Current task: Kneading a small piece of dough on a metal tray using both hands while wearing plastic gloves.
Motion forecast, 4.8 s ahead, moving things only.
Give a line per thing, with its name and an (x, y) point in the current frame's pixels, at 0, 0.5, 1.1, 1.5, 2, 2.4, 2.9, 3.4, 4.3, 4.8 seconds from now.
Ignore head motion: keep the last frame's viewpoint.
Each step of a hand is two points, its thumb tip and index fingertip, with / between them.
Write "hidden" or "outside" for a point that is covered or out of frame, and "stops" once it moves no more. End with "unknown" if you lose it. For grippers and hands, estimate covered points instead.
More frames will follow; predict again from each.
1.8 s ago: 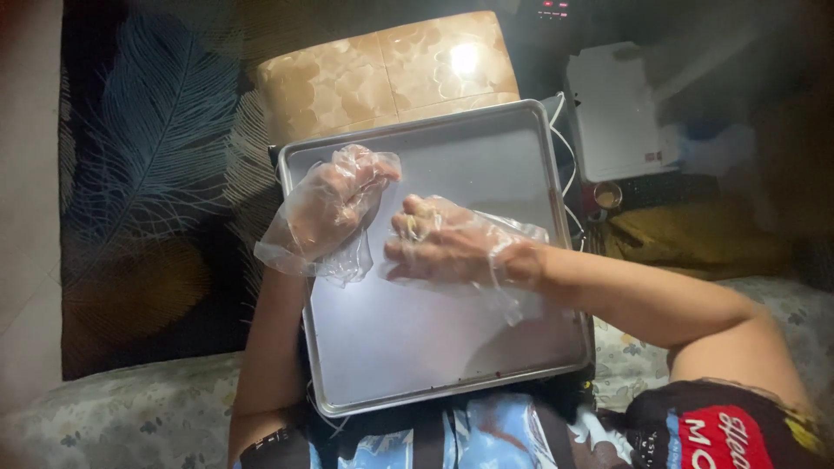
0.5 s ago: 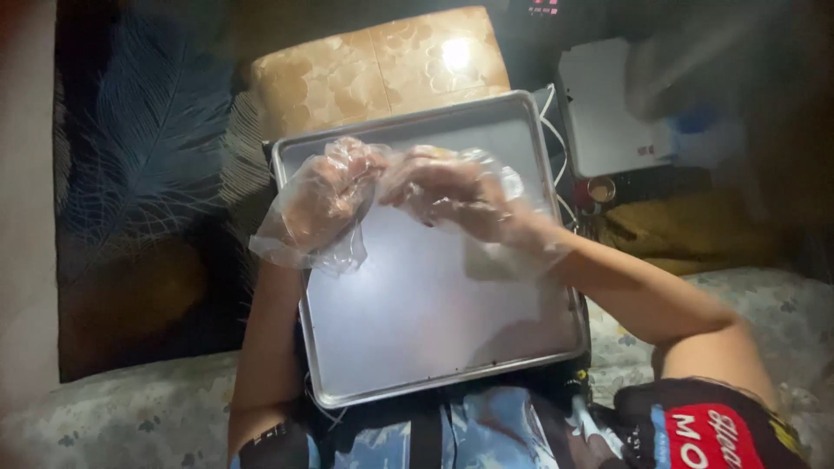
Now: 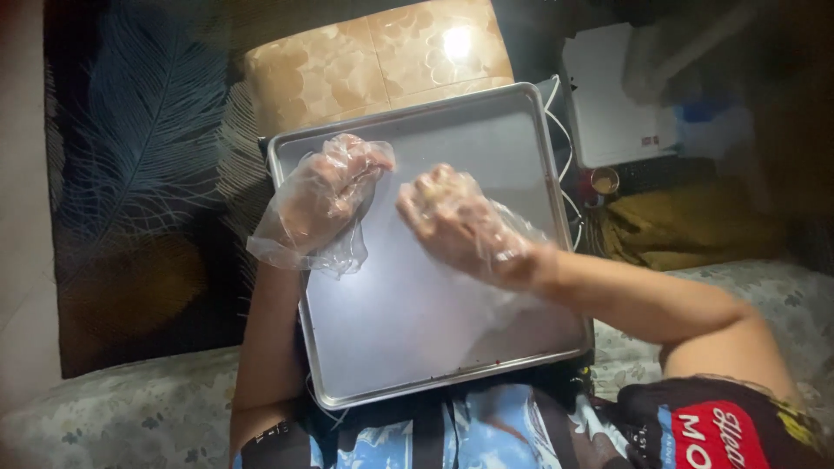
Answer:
small piece of red dough: hidden hidden hidden (421, 190) (416, 175) (434, 226) (426, 221) (419, 216) (446, 222) (461, 226)
left hand: (383, 168)/(395, 163) (387, 167)/(397, 164) (385, 165)/(392, 168) (378, 174)/(393, 165) (375, 183)/(388, 167) (428, 241)/(419, 174) (463, 227)/(432, 231) (437, 237)/(427, 227) (426, 245)/(454, 223) (489, 225)/(452, 211)
right hand: (418, 222)/(410, 205) (413, 256)/(415, 229) (374, 227)/(398, 220) (431, 228)/(389, 212) (410, 190)/(372, 179) (482, 207)/(451, 189) (463, 185)/(444, 192) (465, 186)/(437, 170) (473, 183)/(448, 171) (467, 188)/(450, 172)

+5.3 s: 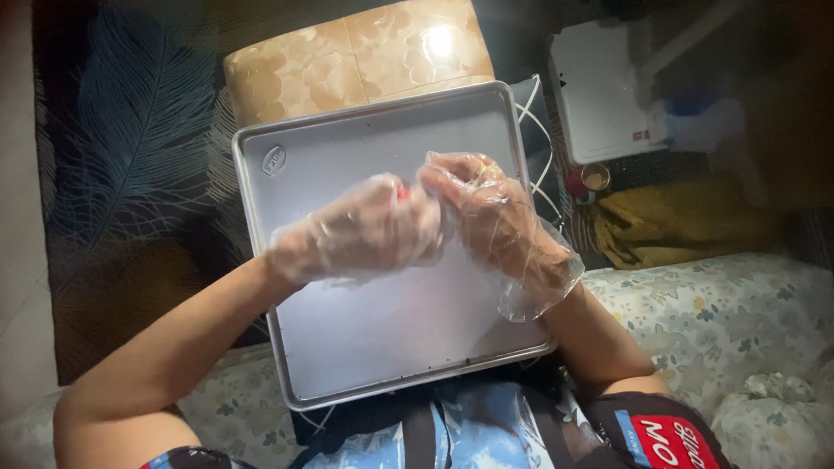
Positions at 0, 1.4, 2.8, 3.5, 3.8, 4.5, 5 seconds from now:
small piece of red dough: (401, 197) hidden (401, 203) (414, 213) (413, 211) (412, 208) hidden
left hand: (421, 224)/(431, 214) (441, 190)/(407, 206) (433, 237)/(424, 201) (450, 219)/(407, 217) (440, 256)/(426, 197) (434, 224)/(416, 162) (432, 192)/(401, 207)
right hand: (435, 201)/(424, 177) (444, 179)/(427, 177) (442, 184)/(426, 179) (448, 188)/(430, 179) (446, 186)/(432, 179) (439, 181)/(436, 173) (446, 193)/(430, 185)

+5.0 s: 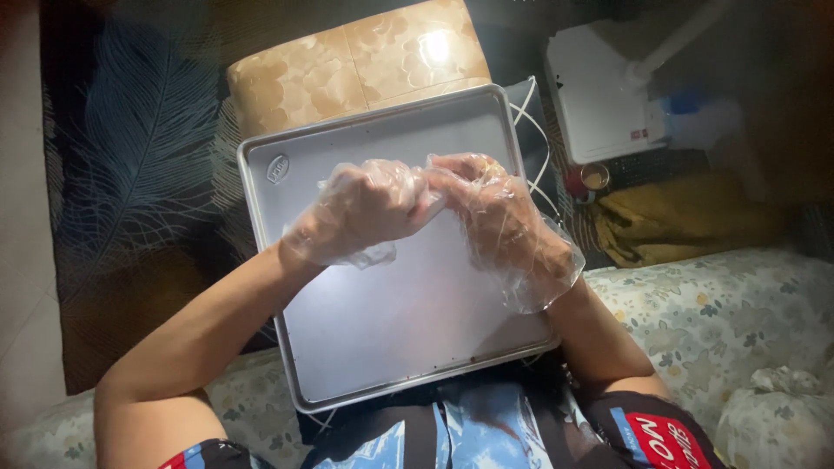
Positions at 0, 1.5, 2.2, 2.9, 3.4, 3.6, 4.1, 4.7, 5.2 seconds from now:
small piece of red dough: hidden (393, 196) (410, 222) (406, 213) (402, 205) hidden hidden hidden hidden
left hand: (426, 194)/(396, 209) (401, 209)/(419, 198) (438, 214)/(404, 221) (435, 219)/(401, 195) (438, 212)/(395, 195) (414, 232)/(414, 187) (422, 199)/(400, 211) (404, 192)/(414, 202) (440, 256)/(416, 244)

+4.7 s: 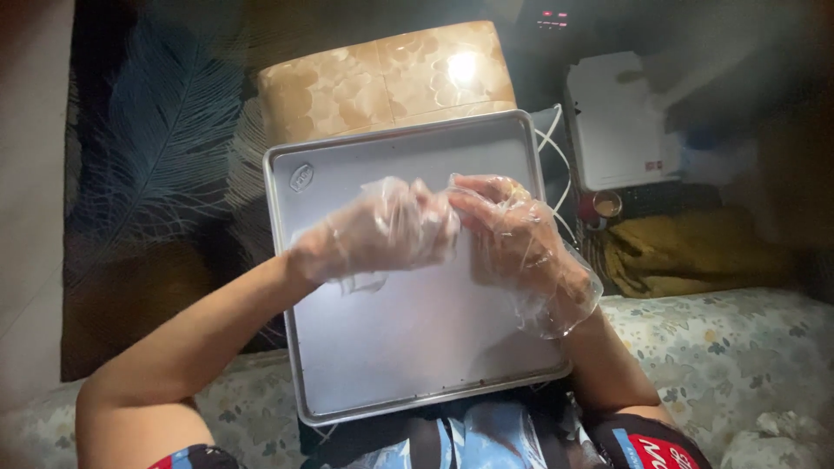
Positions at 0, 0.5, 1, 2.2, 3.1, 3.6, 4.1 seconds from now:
left hand: (435, 204)/(444, 215) (460, 270)/(437, 256) (451, 220)/(446, 229) (463, 241)/(438, 238) (457, 217)/(444, 216) (456, 265)/(438, 216) (464, 223)/(434, 227)

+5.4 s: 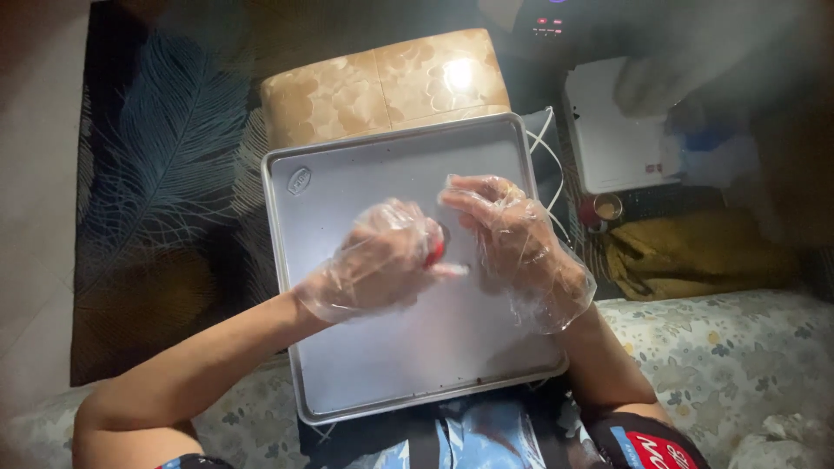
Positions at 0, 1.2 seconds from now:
left hand: (463, 274)/(426, 250) (432, 236)/(438, 227)

